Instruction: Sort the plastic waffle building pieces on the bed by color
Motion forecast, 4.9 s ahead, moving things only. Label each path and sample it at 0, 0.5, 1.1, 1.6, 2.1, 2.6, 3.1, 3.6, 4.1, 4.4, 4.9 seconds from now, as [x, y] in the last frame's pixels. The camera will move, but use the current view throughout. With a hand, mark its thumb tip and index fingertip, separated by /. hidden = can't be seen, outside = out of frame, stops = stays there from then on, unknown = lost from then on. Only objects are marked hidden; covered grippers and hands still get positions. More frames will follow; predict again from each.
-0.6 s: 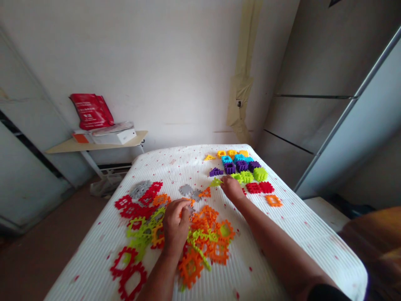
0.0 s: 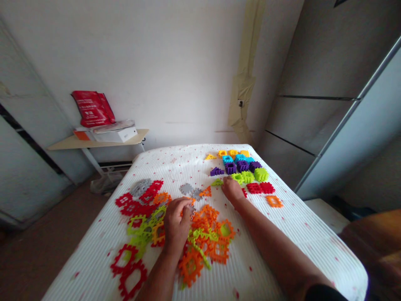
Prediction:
lime green triangular waffle piece: [211, 236] [211, 236] [211, 236] [211, 236] [201, 224] [204, 203] [199, 206] [199, 215] [219, 177] [218, 181] [219, 181]
left hand: [186, 206]/[191, 204] [185, 206]/[191, 204] [185, 207]/[192, 204] [185, 206]/[192, 204] [186, 206]/[192, 203] [196, 209]/[199, 208] [191, 207]/[192, 205] [195, 207]/[193, 201] stops
right hand: [227, 183]/[224, 183] [218, 184]/[215, 181] [222, 184]/[218, 180] [217, 239]/[213, 232] [212, 229]/[207, 229] [210, 203]/[210, 206] [207, 208]/[206, 212] [207, 215]/[199, 209] [226, 181]/[221, 175] [226, 180]/[222, 179] [226, 180]/[223, 180]

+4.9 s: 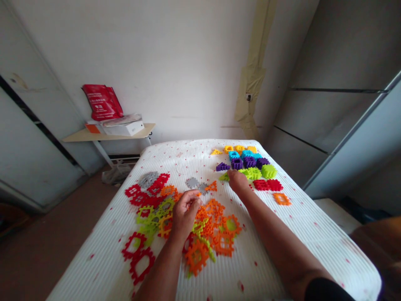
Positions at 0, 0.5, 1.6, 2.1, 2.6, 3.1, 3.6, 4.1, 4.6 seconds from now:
lime green triangular waffle piece: [200, 225] [200, 225] [197, 225] [206, 197] [204, 197] [204, 197] [225, 175] stops
left hand: [199, 200]/[198, 194] [199, 200]/[198, 195] [191, 196]/[191, 192] [196, 198]/[197, 193] stops
right hand: [232, 176]/[229, 175] [230, 177]/[227, 174] [208, 223]/[205, 225] [214, 198]/[214, 200] [212, 198]/[209, 191] [211, 196]/[208, 191] [231, 175]/[229, 173] stops

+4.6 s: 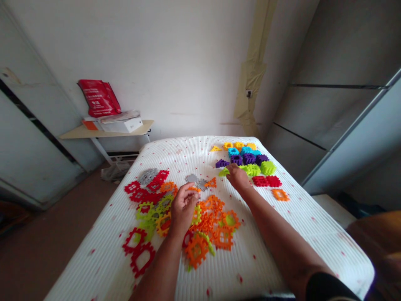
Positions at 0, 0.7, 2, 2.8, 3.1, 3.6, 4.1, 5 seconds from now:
lime green square waffle piece: [229, 220] hidden [205, 200] [218, 200] [269, 159] [268, 164] stops
left hand: [197, 194]/[194, 185] [197, 194]/[195, 185] [198, 199]/[201, 198] [205, 200]/[210, 197] [200, 197]/[201, 194] [197, 196]/[198, 193] [198, 203]/[206, 200] [141, 226]/[147, 221]
right hand: [230, 173]/[227, 170] [226, 214]/[221, 207] [214, 195]/[213, 191] [220, 210]/[213, 195] [267, 165]/[263, 155] [272, 167]/[266, 159] [268, 162]/[268, 154] [201, 251]/[188, 231]

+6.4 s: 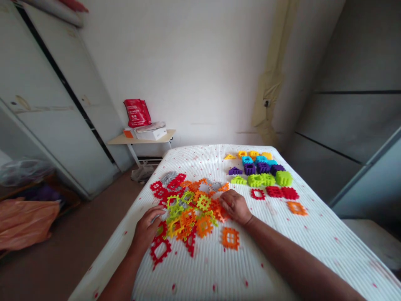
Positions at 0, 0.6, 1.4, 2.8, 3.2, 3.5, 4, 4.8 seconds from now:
left hand: [161, 216]/[164, 214] [162, 215]/[164, 213] [161, 214]/[163, 212] [160, 217]/[165, 214] [159, 217]/[163, 214] [153, 217]/[158, 213] [147, 217]/[153, 214] [187, 221]/[189, 214]
right hand: [222, 199]/[220, 203] [219, 201]/[221, 206] [237, 186]/[235, 191] [230, 196]/[228, 199] stops

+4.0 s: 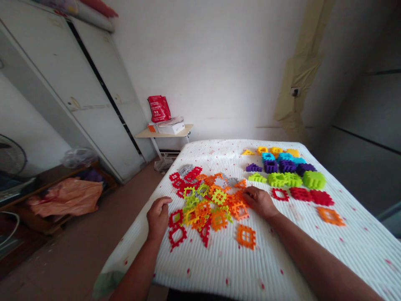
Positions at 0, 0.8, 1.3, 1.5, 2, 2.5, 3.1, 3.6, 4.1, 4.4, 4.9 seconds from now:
orange square window waffle piece: [202, 211] [202, 210] [202, 193] [205, 190] [220, 191] [221, 196] [239, 204] [335, 214] [335, 216] [334, 215] [337, 218]
left hand: [166, 204]/[171, 202] [201, 213]/[204, 206] [201, 196]/[203, 197] [204, 194]/[205, 193] [218, 195]/[218, 199] [220, 200]/[222, 205] [224, 206]/[228, 208] [227, 208]/[228, 208] [230, 211]/[232, 213] [235, 218]/[237, 218] [249, 244]/[253, 246]
right hand: [245, 195]/[243, 197] [245, 194]/[243, 197] [245, 194]/[243, 197] [245, 194]/[244, 198] [245, 194]/[243, 197] [229, 213]/[226, 192] [236, 215]/[233, 193] [340, 222]/[327, 207] [330, 220]/[322, 214] [331, 218]/[324, 210] [283, 234]/[280, 239]

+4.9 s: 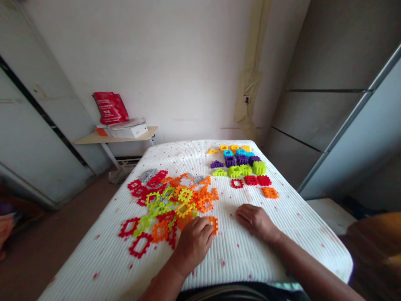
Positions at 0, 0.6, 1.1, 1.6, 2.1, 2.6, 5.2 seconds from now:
orange square window waffle piece: [212, 225] [210, 204] [213, 207] [216, 209] [270, 191] stops
left hand: [211, 233]/[215, 233] [207, 212]/[207, 214] [211, 216]/[208, 221] [212, 214]/[211, 220] stops
right hand: [237, 216]/[237, 221] [218, 220]/[219, 201] [215, 219]/[213, 200] [215, 220]/[215, 203] [271, 194]/[266, 185] [271, 196]/[266, 189] [267, 196]/[266, 193]

